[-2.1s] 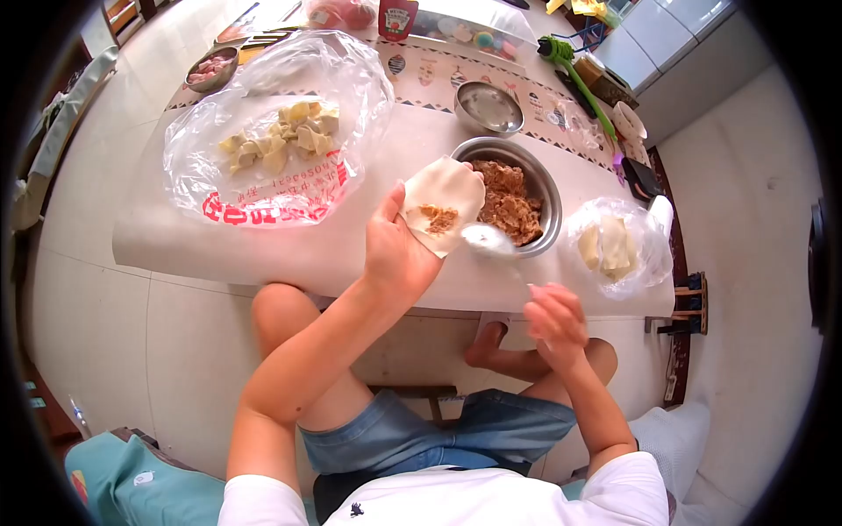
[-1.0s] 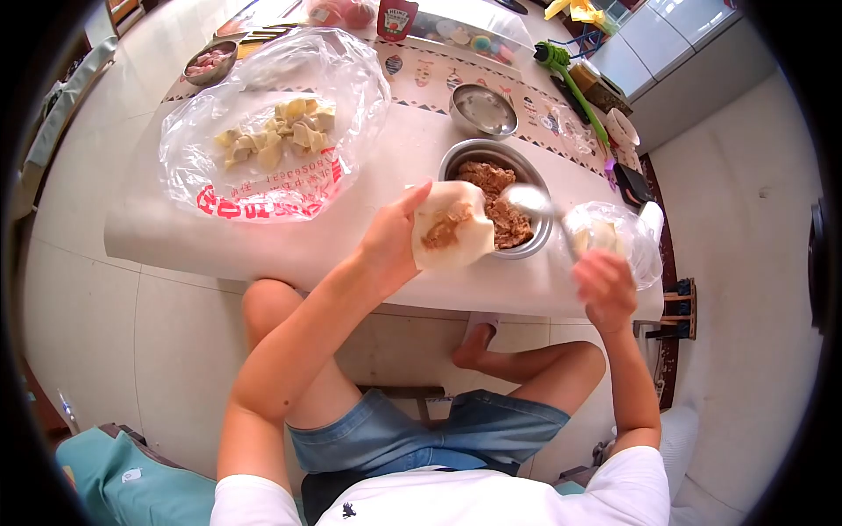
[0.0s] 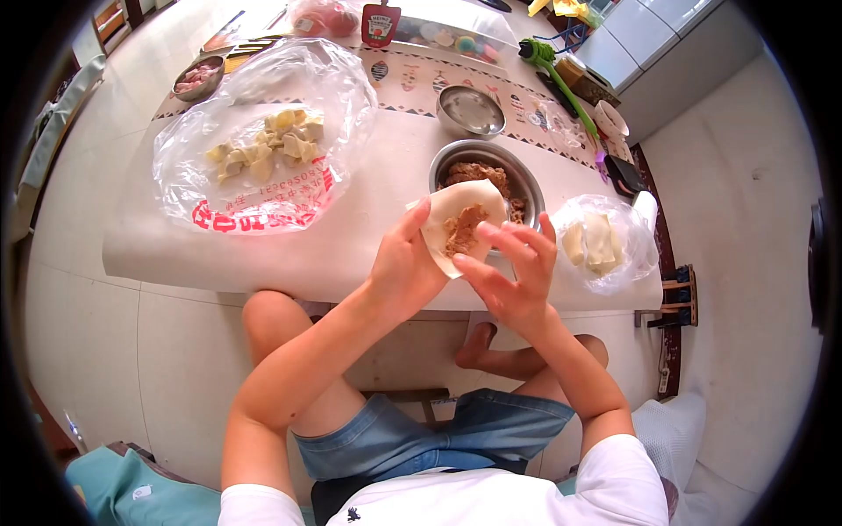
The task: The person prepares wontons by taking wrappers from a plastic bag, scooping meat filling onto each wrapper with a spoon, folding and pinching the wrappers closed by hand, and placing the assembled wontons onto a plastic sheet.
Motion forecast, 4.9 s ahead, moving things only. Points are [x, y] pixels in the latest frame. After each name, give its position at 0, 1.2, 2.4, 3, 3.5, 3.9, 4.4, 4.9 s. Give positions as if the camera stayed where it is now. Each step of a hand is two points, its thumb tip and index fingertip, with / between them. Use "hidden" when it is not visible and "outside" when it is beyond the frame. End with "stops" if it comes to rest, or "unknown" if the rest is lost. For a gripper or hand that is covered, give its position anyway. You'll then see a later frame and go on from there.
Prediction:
pale wonton wrapper: [463, 226] [482, 217] [436, 159] [472, 194] [478, 217] [470, 202] hidden hidden
left hand: [426, 197]/[472, 190] [461, 214]/[486, 220] [425, 175]/[432, 147] [466, 218]/[474, 173] [480, 225]/[479, 171] [472, 227]/[494, 205] [430, 214]/[460, 199] unknown
right hand: [467, 266]/[464, 254] [502, 239]/[505, 230] [474, 119]/[474, 105] [493, 203]/[504, 190] [497, 213]/[495, 199] [506, 207]/[508, 163] [594, 249]/[600, 246] [599, 260]/[603, 254]

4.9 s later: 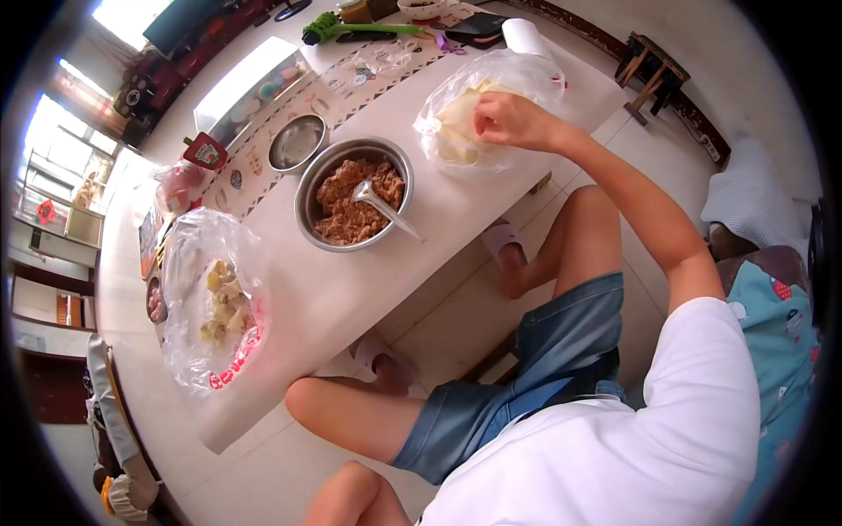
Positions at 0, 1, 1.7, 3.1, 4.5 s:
pale wonton wrapper: hidden [467, 115] [482, 74] [447, 64] [246, 267]
left hand: outside outside outside outside [218, 280]/[220, 241]
right hand: [485, 137]/[484, 127] [488, 130]/[487, 124] [487, 41]/[484, 42] [452, 17]/[447, 17] [400, 224]/[374, 223]

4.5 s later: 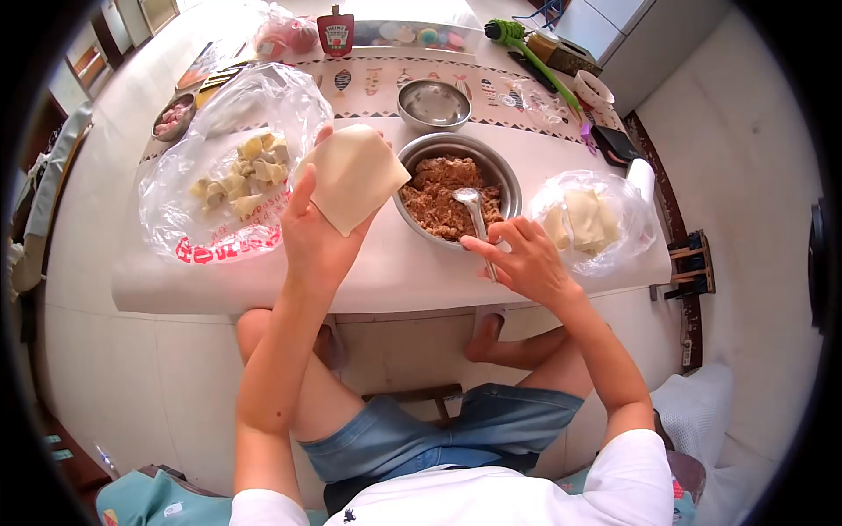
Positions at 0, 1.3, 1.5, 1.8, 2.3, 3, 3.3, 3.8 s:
metal spoon: [475, 216] [461, 194] [426, 241] [454, 196] [456, 169] [424, 269] stops
pale wonton wrapper: [351, 176] [396, 214] [389, 212] [383, 207] [398, 211] [392, 209] [413, 230] [412, 218]
left hand: [312, 163]/[343, 126] [354, 191]/[395, 175] [344, 195]/[394, 177] [341, 189]/[387, 169] [355, 190]/[402, 178] [348, 190]/[389, 173] [376, 207]/[425, 193] [408, 225]/[421, 192]
right hand: [493, 255]/[481, 239] [530, 232]/[504, 219] [464, 299]/[455, 284] [538, 252]/[517, 230] [559, 195]/[531, 181] [476, 272]/[469, 233] [426, 282]/[436, 271] [447, 251]/[451, 244]

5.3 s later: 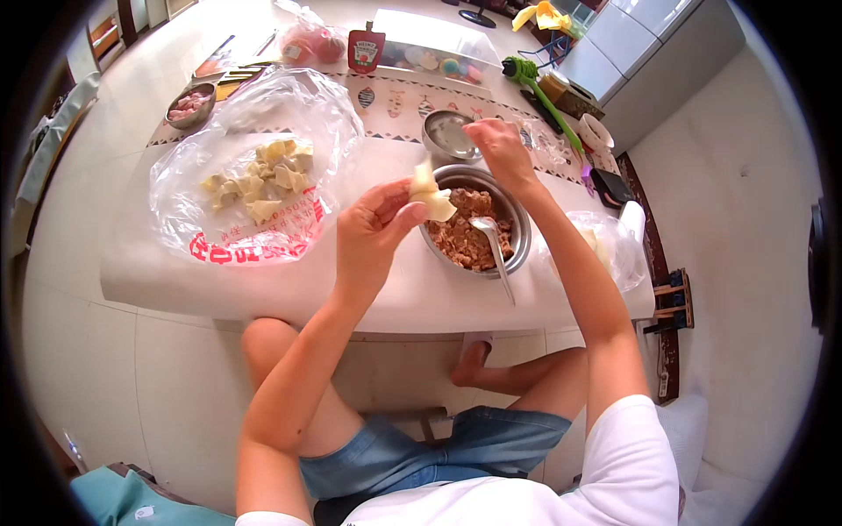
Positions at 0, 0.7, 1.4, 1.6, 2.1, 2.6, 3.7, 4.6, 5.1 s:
pale wonton wrapper: [432, 195] [455, 214] [474, 234] [477, 239] [480, 252] hidden [241, 213] stops
pale wonton wrapper: hidden hidden hidden hidden hidden hidden [615, 218] [482, 270] [439, 233]
left hand: [425, 208]/[420, 183] [444, 231]/[448, 200] [460, 251]/[465, 219] [459, 248]/[456, 205] [473, 274]/[487, 259] [420, 205]/[438, 185] [488, 272]/[512, 274] [456, 243]/[479, 243] [408, 208]/[441, 195]
right hand: [468, 129]/[467, 131] [472, 233]/[469, 222] [474, 229]/[483, 209] [485, 240]/[488, 220] [486, 252]/[471, 220] [598, 268]/[602, 261] [638, 205]/[627, 204] [501, 241]/[501, 233] [526, 281]/[522, 259]

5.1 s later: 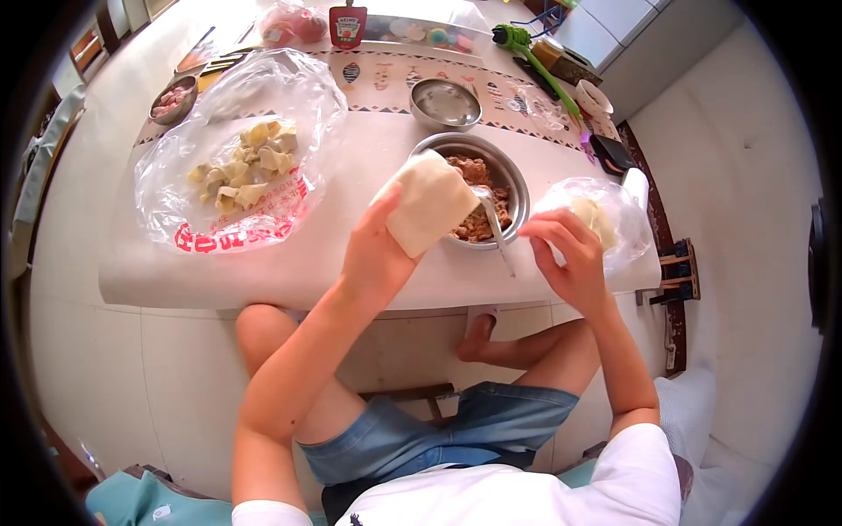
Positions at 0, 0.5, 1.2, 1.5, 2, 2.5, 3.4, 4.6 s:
metal spoon: [493, 221] [526, 194] [510, 212] [506, 227] [440, 241] [455, 238] [497, 194] [496, 211]
pale wonton wrapper: [426, 203] [384, 176] [383, 184] [380, 183] [428, 210] [422, 203] [412, 201] [441, 228]
left hand: [391, 178]/[428, 163] [355, 161]/[383, 136] [351, 170]/[373, 148] [351, 169]/[369, 147] [382, 189]/[429, 176] [380, 190]/[424, 176] [369, 188]/[402, 171] [406, 195]/[443, 196]
right hand: [525, 250]/[519, 227] [540, 221]/[537, 214] [536, 231]/[533, 222] [543, 235]/[537, 229] [484, 306]/[476, 296] [540, 257]/[516, 249] [561, 190]/[539, 189] [536, 275]/[532, 261]

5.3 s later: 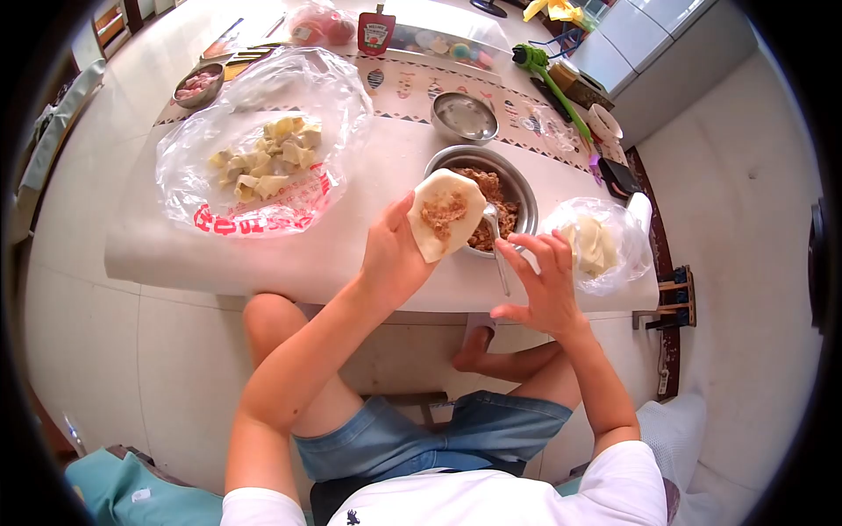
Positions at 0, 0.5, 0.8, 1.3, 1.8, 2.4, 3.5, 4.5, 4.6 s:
pale wonton wrapper: [445, 213] [468, 213] [460, 218] [457, 212] [455, 210] [480, 211] [465, 194] [481, 230] [481, 237]
left hand: [412, 191]/[448, 185] [437, 201]/[472, 194] [459, 221]/[470, 197] [456, 215]/[465, 199] [455, 214]/[458, 207] [480, 237]/[480, 196] [452, 203]/[458, 171] [474, 231]/[482, 220] [478, 249]/[490, 238]
right hand: [494, 295]/[502, 250] [481, 237]/[492, 228] [482, 249]/[491, 235] [488, 235]/[497, 228] [464, 263]/[463, 250] [489, 211]/[493, 202] [475, 203]/[474, 188] [487, 215]/[490, 201] [488, 229]/[483, 211]

